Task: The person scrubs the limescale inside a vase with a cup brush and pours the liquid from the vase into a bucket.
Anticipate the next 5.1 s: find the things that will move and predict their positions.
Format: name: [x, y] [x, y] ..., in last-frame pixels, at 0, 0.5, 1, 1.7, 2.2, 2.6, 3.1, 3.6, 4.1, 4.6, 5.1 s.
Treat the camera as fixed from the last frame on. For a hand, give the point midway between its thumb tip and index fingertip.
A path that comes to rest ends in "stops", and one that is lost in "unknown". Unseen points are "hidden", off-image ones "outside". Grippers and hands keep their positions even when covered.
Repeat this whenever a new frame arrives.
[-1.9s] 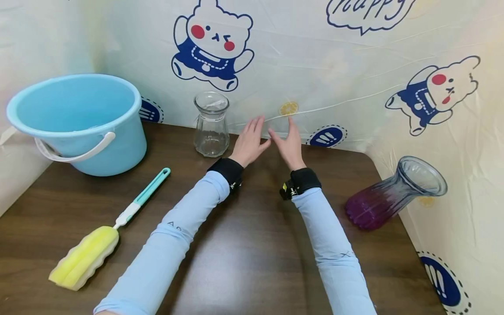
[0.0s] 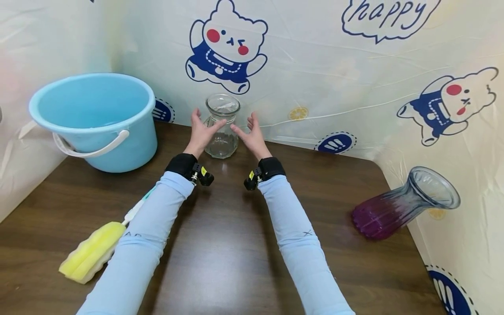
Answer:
clear glass vase: [222, 127] [222, 126] [221, 126] [235, 132] [251, 142] [259, 157] [261, 183] [254, 207] [254, 212] stops
left hand: [203, 113] [209, 119] [213, 120] [227, 126] [244, 133] [253, 148] [254, 180] [251, 198] [249, 202] [247, 207] [217, 188]
right hand: [236, 119] [222, 126] [220, 126] [234, 132] [250, 140] [261, 152] [258, 184] [252, 205] [253, 209] [244, 208] [243, 208]

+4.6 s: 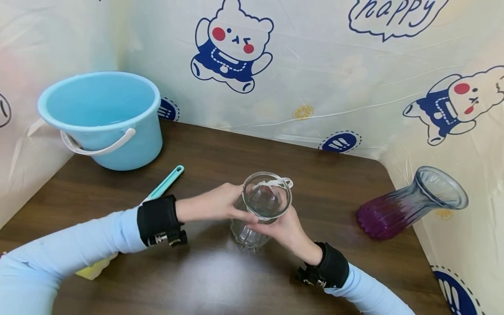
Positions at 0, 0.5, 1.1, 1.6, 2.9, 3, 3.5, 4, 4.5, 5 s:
yellow sponge cup brush with teal handle: [145, 202] [145, 202] [145, 202] [145, 202] [127, 225] [128, 225] [130, 225] [151, 209] [178, 182] [186, 150]
left hand: [253, 205] [222, 186] [194, 164] [174, 164] [176, 177] [179, 176] [182, 167] [191, 152] [191, 118] [136, 73]

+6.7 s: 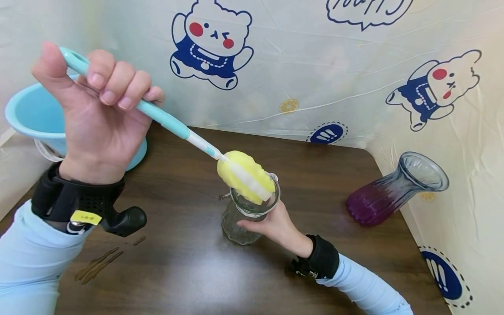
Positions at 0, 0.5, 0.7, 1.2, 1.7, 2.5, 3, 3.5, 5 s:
yellow sponge cup brush with teal handle: hidden hidden hidden [237, 171] [248, 197] [247, 190] [243, 174] [247, 192] [247, 191]

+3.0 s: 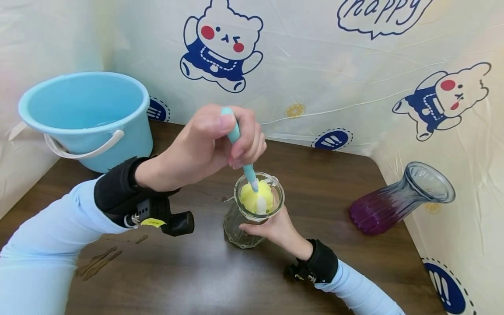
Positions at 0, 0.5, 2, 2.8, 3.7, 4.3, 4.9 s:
yellow sponge cup brush with teal handle: [251, 178] [257, 196] [258, 195] [258, 198] [257, 194] [266, 167] [255, 192]
left hand: [226, 135] [250, 177] [264, 183] [286, 177] [288, 153] [293, 91] [271, 129]

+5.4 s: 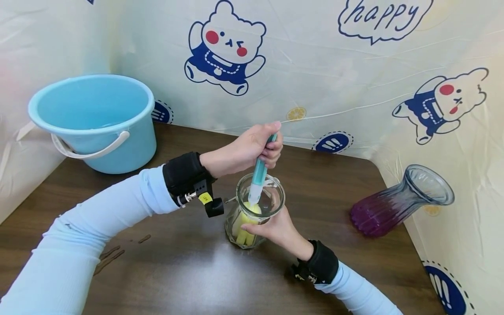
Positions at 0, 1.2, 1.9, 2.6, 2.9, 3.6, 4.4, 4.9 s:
yellow sponge cup brush with teal handle: [255, 194] [253, 178] [251, 183] [249, 176] [257, 195] [259, 200] [250, 180] [252, 190]
left hand: [267, 134] [246, 109] [239, 122] [220, 117] [244, 148] [256, 163] [216, 144] [243, 167]

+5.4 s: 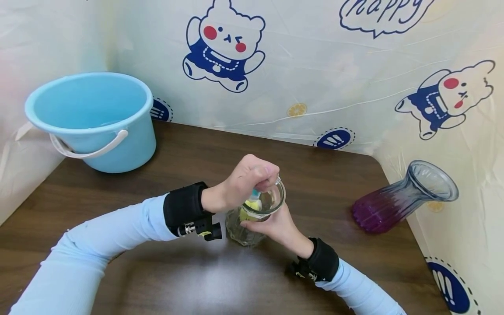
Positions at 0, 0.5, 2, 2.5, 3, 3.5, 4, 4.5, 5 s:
yellow sponge cup brush with teal handle: [254, 198] [262, 185] [258, 193] [270, 165] [258, 188] [253, 199] [258, 168] [253, 174] [258, 200]
left hand: [255, 177] [270, 160] [284, 144] [298, 85] [278, 124] [270, 139] [255, 87] [238, 105] [250, 153]

